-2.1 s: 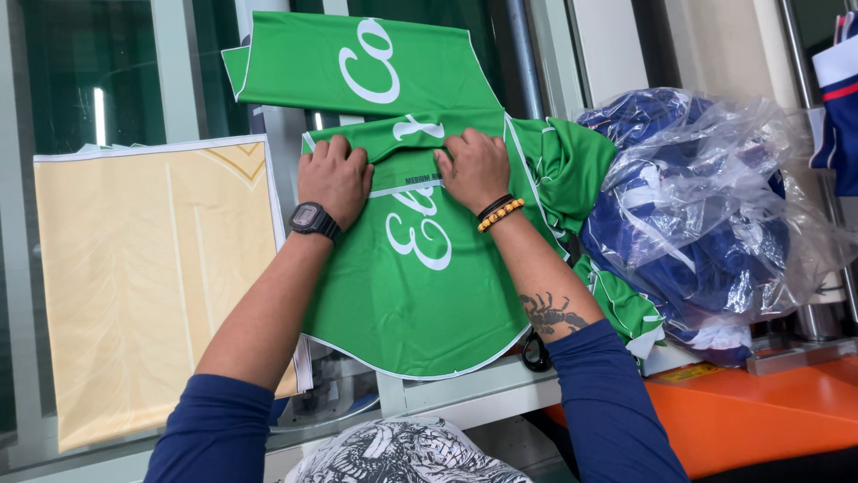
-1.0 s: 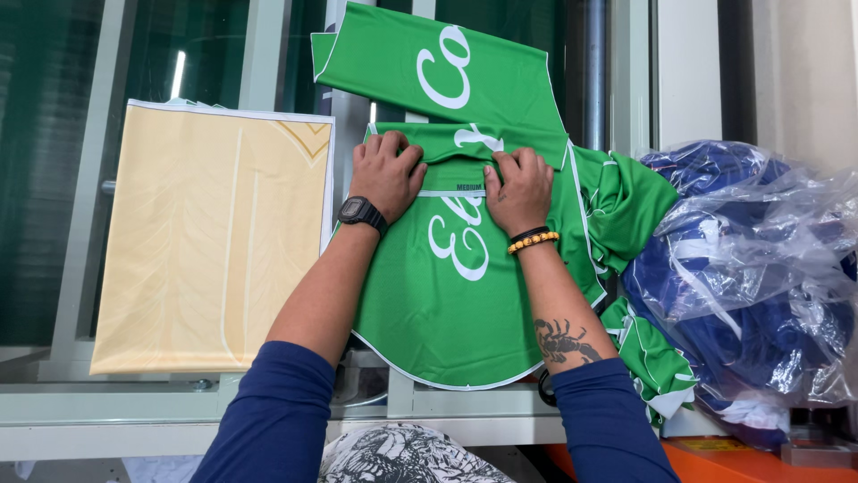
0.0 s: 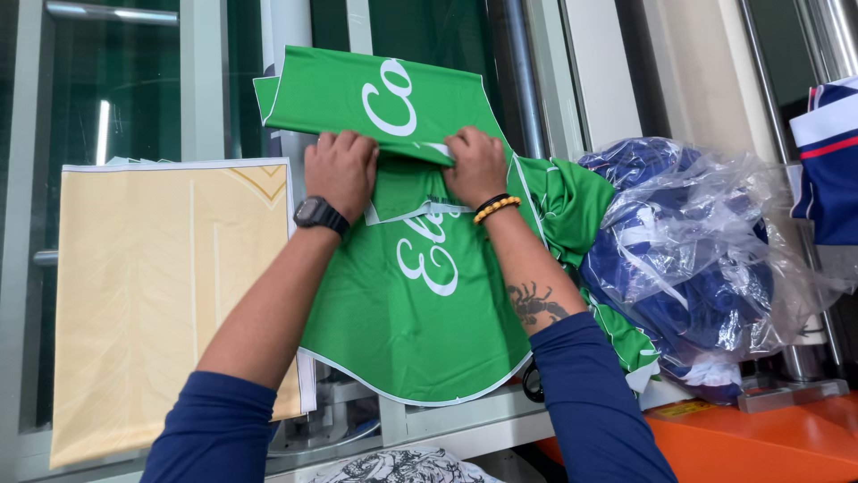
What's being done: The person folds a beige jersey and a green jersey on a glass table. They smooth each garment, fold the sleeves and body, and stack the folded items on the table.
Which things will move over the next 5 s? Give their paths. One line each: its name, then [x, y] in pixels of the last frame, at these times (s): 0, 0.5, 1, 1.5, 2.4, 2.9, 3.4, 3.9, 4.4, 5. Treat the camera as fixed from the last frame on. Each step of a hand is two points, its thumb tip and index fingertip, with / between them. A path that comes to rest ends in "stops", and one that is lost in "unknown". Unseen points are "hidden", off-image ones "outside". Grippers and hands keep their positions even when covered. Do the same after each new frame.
green jersey panel (medium): [418, 268] [421, 260] [414, 277] [421, 273] [423, 274] [405, 291] [417, 304] [413, 284] [412, 331] [413, 344]
left hand: [375, 152]/[372, 150] [387, 164]/[380, 152] [380, 228]/[374, 225] [385, 204]/[381, 200] [367, 325]/[381, 314] [360, 410]/[376, 393] [346, 265]/[342, 255] [327, 203]/[317, 198] [327, 357]/[332, 346] [341, 334]/[322, 314]
right hand: [447, 167]/[445, 144] [473, 172]/[477, 157] [439, 234]/[442, 212] [413, 221]/[422, 187] [516, 286]/[501, 276] [513, 364]/[498, 356] [494, 274]/[497, 261] [496, 198]/[499, 190] [536, 304]/[536, 298] [496, 292]/[486, 268]

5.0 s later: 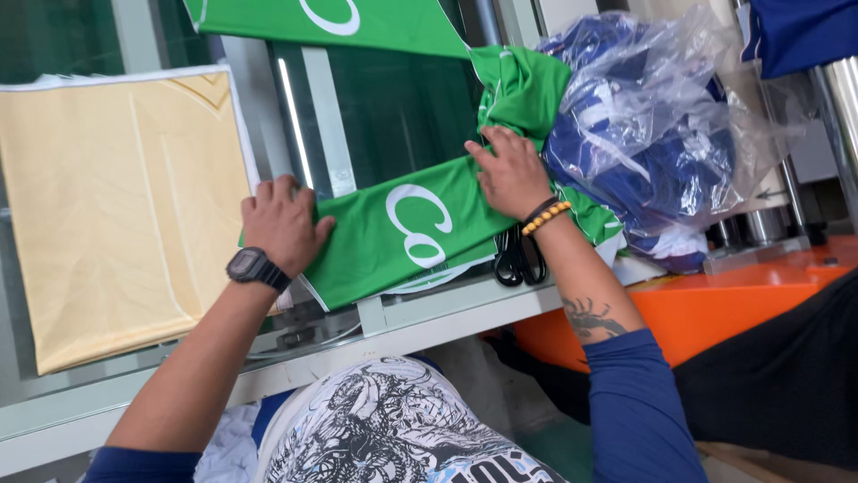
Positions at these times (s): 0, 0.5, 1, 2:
green jersey panel (medium): [402, 231] [390, 208] [361, 76] outside
left hand: [329, 222]/[307, 203] [275, 198]/[274, 174] [184, 47]/[182, 42] outside
right hand: [483, 176]/[472, 150] [488, 144]/[491, 134] [465, 21]/[460, 10] [500, 19]/outside

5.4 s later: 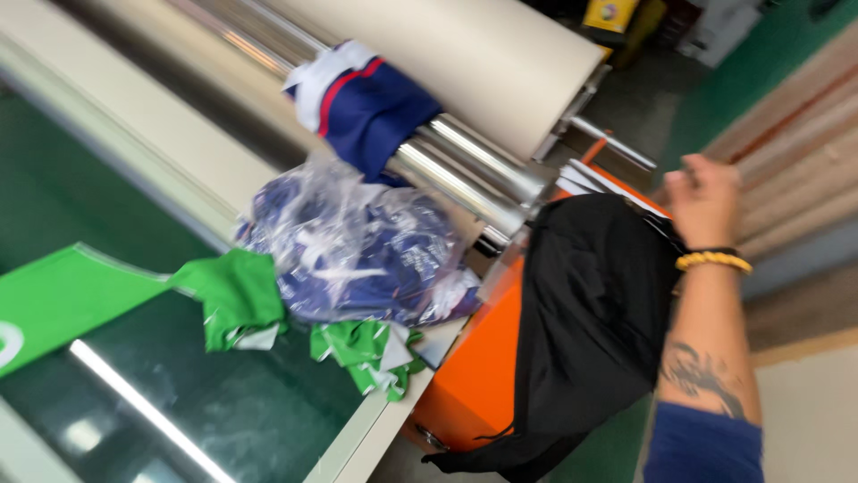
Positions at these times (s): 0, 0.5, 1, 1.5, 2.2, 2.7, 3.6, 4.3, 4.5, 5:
green jersey panel (large): hidden [186, 448] outside outside outside outside outside outside outside [181, 477]
right hand: [669, 176]/[684, 161] [281, 442]/[277, 414] outside/[226, 479] outside [271, 280]/[280, 287] [327, 394]/[336, 400] outside/[257, 449] outside/[236, 457] outside/[212, 460] outside

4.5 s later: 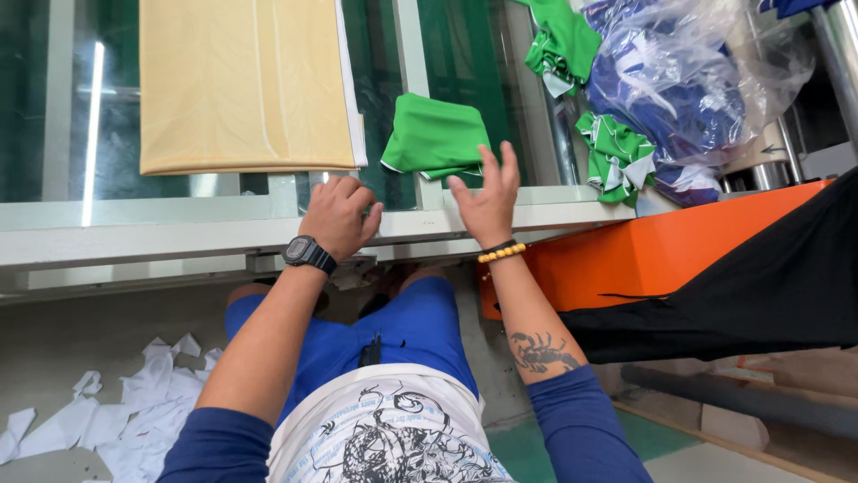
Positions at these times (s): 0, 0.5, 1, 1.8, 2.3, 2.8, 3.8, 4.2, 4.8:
green jersey panel (large): [436, 137] [458, 135] [449, 161] [437, 170] [417, 198] [435, 186] [443, 162] [449, 158] [434, 135]
left hand: [378, 208]/[369, 206] [387, 220]/[378, 218] [387, 199]/[373, 177] [437, 214]/[433, 204] [352, 289]/[350, 272] [388, 224]/[374, 219] [428, 179]/[422, 177] [419, 139]/[407, 137] [361, 138]/[346, 119]
right hand: [447, 183]/[478, 148] [429, 159]/[436, 145] [494, 145]/[477, 135] [503, 173]/[495, 164] [418, 199]/[431, 170] [488, 115]/[486, 118] [488, 161]/[492, 129] [500, 130]/[495, 106] [484, 41]/[481, 23]

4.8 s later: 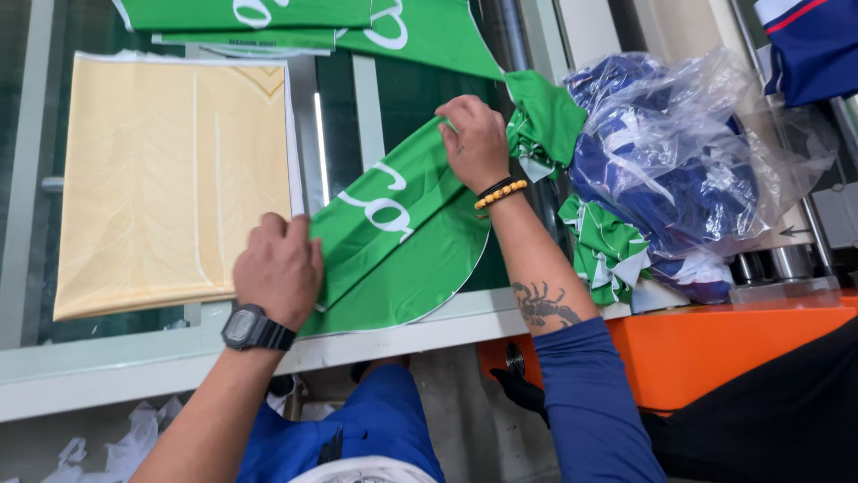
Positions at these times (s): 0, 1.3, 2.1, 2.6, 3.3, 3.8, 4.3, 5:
green jersey panel (large): [395, 235] [369, 228] [358, 219] [345, 198] [361, 210] [353, 214] [362, 222] [359, 223]
left hand: [320, 246]/[303, 229] [282, 225]/[264, 212] [218, 120]/[213, 127] [292, 216]/[277, 210] [280, 181]/[276, 180] [331, 248]/[324, 245] [395, 335]/[389, 335] [383, 341]/[382, 336]
right hand: [445, 132]/[441, 116] [405, 117]/[398, 95] [382, 92]/[379, 77] [393, 107]/[387, 93] [365, 152]/[345, 133] [436, 141]/[421, 136] [484, 220]/[473, 218] [491, 243]/[468, 221]

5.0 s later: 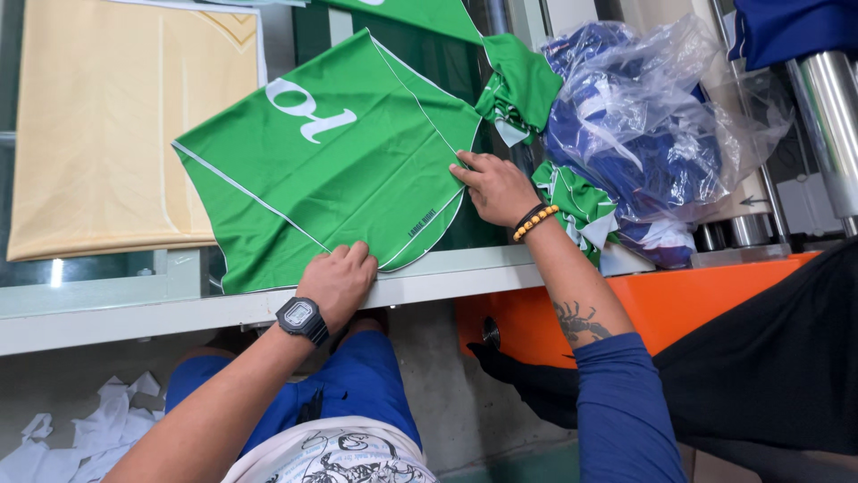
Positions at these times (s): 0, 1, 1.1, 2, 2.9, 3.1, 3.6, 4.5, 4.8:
green jersey panel (large): [342, 161] [342, 179] [331, 169] [450, 184] [404, 204] [402, 215] [395, 234] [389, 256] [449, 264]
left hand: [364, 278]/[362, 274] [215, 129]/[207, 118] [209, 115]/[205, 102] [277, 46]/[266, 37] [282, 115]/[280, 116] [318, 133]/[309, 133] [391, 201]/[389, 198] [383, 215]/[412, 179] [387, 182]/[406, 169]
right hand: [474, 191]/[452, 169] [396, 33]/[394, 24] [431, 18]/[429, 6] [681, 73]/[701, 55] [545, 148]/[544, 146] [497, 146]/[502, 150] [407, 198]/[409, 196] [437, 246]/[444, 241] [548, 252]/[560, 247]

